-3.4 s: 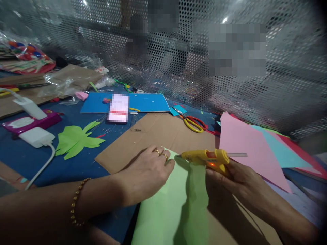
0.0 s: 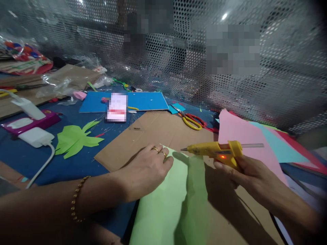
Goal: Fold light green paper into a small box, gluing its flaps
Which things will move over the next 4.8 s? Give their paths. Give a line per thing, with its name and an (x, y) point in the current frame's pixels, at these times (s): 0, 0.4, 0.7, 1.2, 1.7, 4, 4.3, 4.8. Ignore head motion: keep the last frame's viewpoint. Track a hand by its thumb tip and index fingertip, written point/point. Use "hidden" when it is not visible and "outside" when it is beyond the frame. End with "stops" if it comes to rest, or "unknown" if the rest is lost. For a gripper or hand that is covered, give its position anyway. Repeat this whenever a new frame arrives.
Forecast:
light green paper sheet: (171, 201) (172, 200) (165, 199) (165, 204) (166, 198) (164, 197) (162, 199) (165, 197)
yellow hot glue gun: (219, 152) (233, 143) (221, 143) (204, 143) (203, 143) outside stops
flat metal craft knife: (301, 186) (301, 186) (301, 186) (301, 186) (301, 186) hidden outside (221, 151)
left hand: (163, 164)/(170, 160) (163, 163)/(170, 160) (164, 164)/(170, 160) (170, 165)/(180, 162) (173, 171)/(176, 169) (168, 171)/(180, 172) stops
right hand: (212, 163)/(216, 167) (219, 153)/(216, 155) unknown

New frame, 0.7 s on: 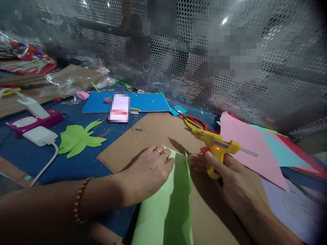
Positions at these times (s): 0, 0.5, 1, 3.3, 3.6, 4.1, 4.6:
yellow hot glue gun: (223, 146) (206, 145) (205, 145) outside stops
flat metal craft knife: (303, 189) (303, 189) (303, 189) hidden outside (222, 154) (223, 155)
left hand: (166, 165)/(172, 161) (172, 167)/(182, 164) (175, 172)/(177, 171) (169, 172)/(181, 174) (169, 172)/(179, 173) (171, 171)/(180, 173) (163, 173)/(176, 173)

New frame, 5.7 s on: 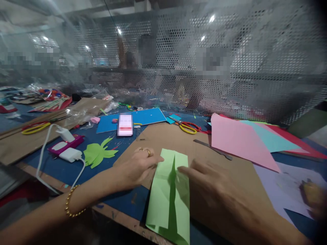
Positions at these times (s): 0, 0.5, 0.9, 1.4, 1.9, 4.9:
light green paper sheet: (170, 195) (171, 196) (167, 194) (167, 193) (170, 188) (167, 175)
left hand: (153, 163)/(165, 162) (161, 170)/(171, 176) (163, 167)/(172, 174) (172, 166)/(166, 172) (162, 161)/(172, 164) (156, 170)/(155, 167)
right hand: (185, 189)/(181, 184) (181, 186)/(177, 187) (182, 196)/(175, 196) (180, 194)/(180, 198) (187, 178)/(183, 187) (167, 161)/(161, 168)

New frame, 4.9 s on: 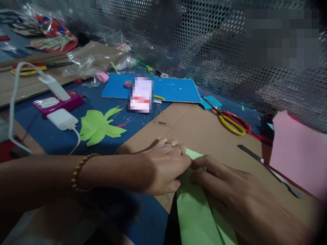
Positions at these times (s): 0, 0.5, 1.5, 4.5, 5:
light green paper sheet: (199, 204) (201, 204) (205, 208) (204, 176) (200, 184)
left hand: (177, 180)/(177, 175) (178, 179)/(176, 170) (173, 162)/(194, 177) (194, 188)/(197, 187) (189, 184)/(196, 181)
right hand: (206, 182)/(190, 186) (190, 178)/(185, 186) (198, 174)/(189, 165) unknown

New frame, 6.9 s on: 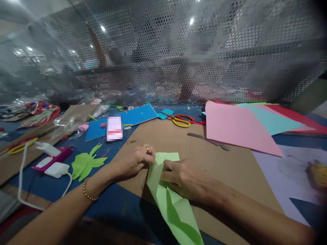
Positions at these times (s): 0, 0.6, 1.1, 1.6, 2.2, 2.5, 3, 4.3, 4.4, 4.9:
light green paper sheet: (171, 197) (172, 197) (172, 193) (166, 186) (164, 190) (164, 189) (164, 186) (167, 188) (167, 190) (166, 197)
left hand: (151, 161)/(156, 171) (150, 161)/(155, 171) (150, 161)/(156, 171) (156, 168)/(165, 173) (153, 172)/(160, 175) (157, 172)/(167, 169) (157, 174)/(167, 167) (158, 176)/(162, 177) (158, 175)/(164, 176) (156, 175)/(168, 174)
right hand: (165, 178)/(159, 182) (165, 176)/(163, 182) (189, 157)/(180, 160) (178, 193)/(162, 195) (172, 196)/(169, 205) (171, 194)/(170, 203) (187, 188)/(177, 196) (202, 185)/(195, 186) (201, 183)/(194, 184) (193, 208)/(184, 197)

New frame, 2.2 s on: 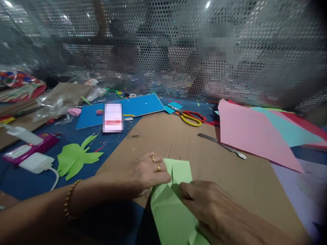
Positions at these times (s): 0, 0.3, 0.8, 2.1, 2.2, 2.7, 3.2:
light green paper sheet: (174, 204) (174, 203) (176, 200) (178, 202) (178, 205) (179, 216) (190, 226)
left hand: (161, 180)/(169, 183) (165, 179)/(178, 177) (166, 182)/(179, 176) (166, 184)/(171, 186) (165, 182)/(175, 186) (165, 183)/(180, 184) (160, 182)/(173, 186)
right hand: (184, 213)/(181, 224) (185, 212)/(183, 224) (207, 209)/(195, 218) (225, 205)/(215, 206) (224, 203)/(214, 202) (216, 238)/(205, 221) (213, 223)/(197, 203)

